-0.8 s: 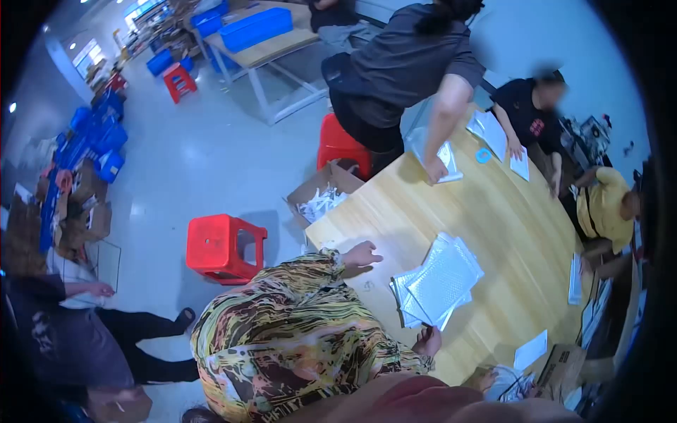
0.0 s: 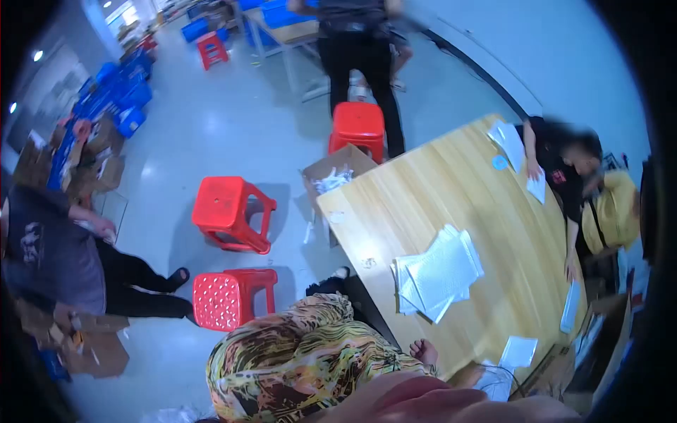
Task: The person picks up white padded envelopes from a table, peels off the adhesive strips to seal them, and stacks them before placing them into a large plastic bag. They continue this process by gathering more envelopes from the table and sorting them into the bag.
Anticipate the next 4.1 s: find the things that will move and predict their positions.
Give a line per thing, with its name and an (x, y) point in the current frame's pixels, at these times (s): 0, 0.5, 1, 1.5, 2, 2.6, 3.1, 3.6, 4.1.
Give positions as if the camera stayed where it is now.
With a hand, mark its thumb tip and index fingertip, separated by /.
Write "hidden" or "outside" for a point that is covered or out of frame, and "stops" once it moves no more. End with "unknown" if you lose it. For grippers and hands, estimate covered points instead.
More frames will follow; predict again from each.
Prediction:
left hand: (350, 303)/(342, 303) (321, 280)/(314, 279) (336, 270)/(331, 267) (304, 186)/(303, 191) (328, 160)/(317, 146) outside unknown
right hand: (424, 339)/(422, 341) (424, 326)/(420, 328) (429, 319)/(420, 325) (428, 317)/(419, 321) (428, 304)/(422, 312) (428, 303)/(422, 311) (427, 318)/(420, 326) (428, 323)/(423, 330) (419, 327)/(413, 330)

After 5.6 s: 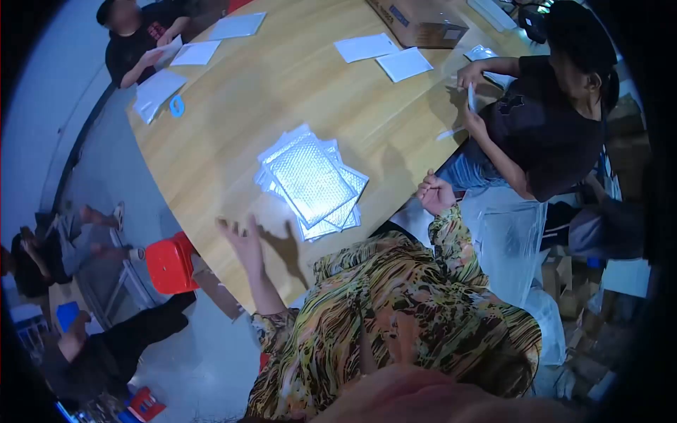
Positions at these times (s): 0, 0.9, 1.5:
left hand: (252, 217)/(221, 217) (297, 227)/(277, 221) (225, 238)/(195, 249)
right hand: (432, 183)/(430, 170) (389, 176)/(383, 168) (389, 196)/(385, 191)

